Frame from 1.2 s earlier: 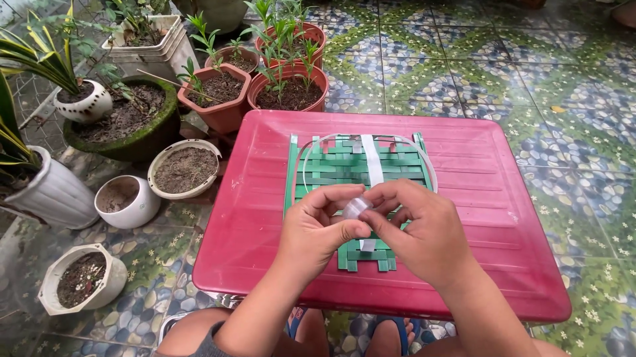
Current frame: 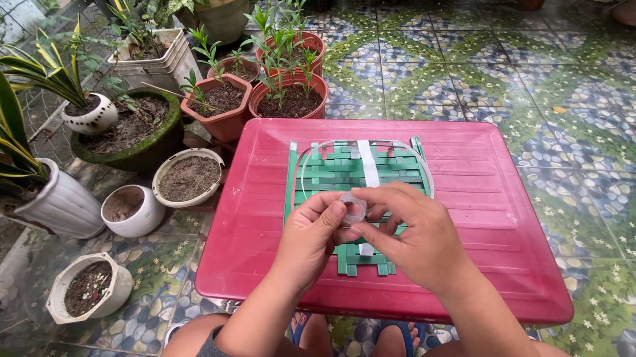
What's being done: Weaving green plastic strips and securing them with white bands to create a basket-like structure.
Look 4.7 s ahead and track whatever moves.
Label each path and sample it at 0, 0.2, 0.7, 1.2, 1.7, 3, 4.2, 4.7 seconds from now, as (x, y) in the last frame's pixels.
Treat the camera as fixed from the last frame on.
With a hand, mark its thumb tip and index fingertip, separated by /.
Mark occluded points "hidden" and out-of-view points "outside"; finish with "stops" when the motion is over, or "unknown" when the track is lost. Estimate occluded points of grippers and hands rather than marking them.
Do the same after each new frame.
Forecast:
small roll of clear tape: (351, 209) (361, 217) (366, 213) (361, 217) (363, 215) (347, 211) (353, 213) (353, 217)
left hand: (341, 202)/(350, 198) (349, 208)/(359, 203) (361, 219)/(366, 211) (357, 215)/(360, 197) (358, 214)/(359, 211) (345, 206)/(347, 199) (350, 210)/(351, 205) (355, 220)/(369, 223)
right hand: (357, 223)/(353, 195) (355, 234)/(351, 199) (361, 224)/(359, 201) (355, 235)/(357, 207) (358, 227)/(358, 204) (353, 224)/(356, 208) stops

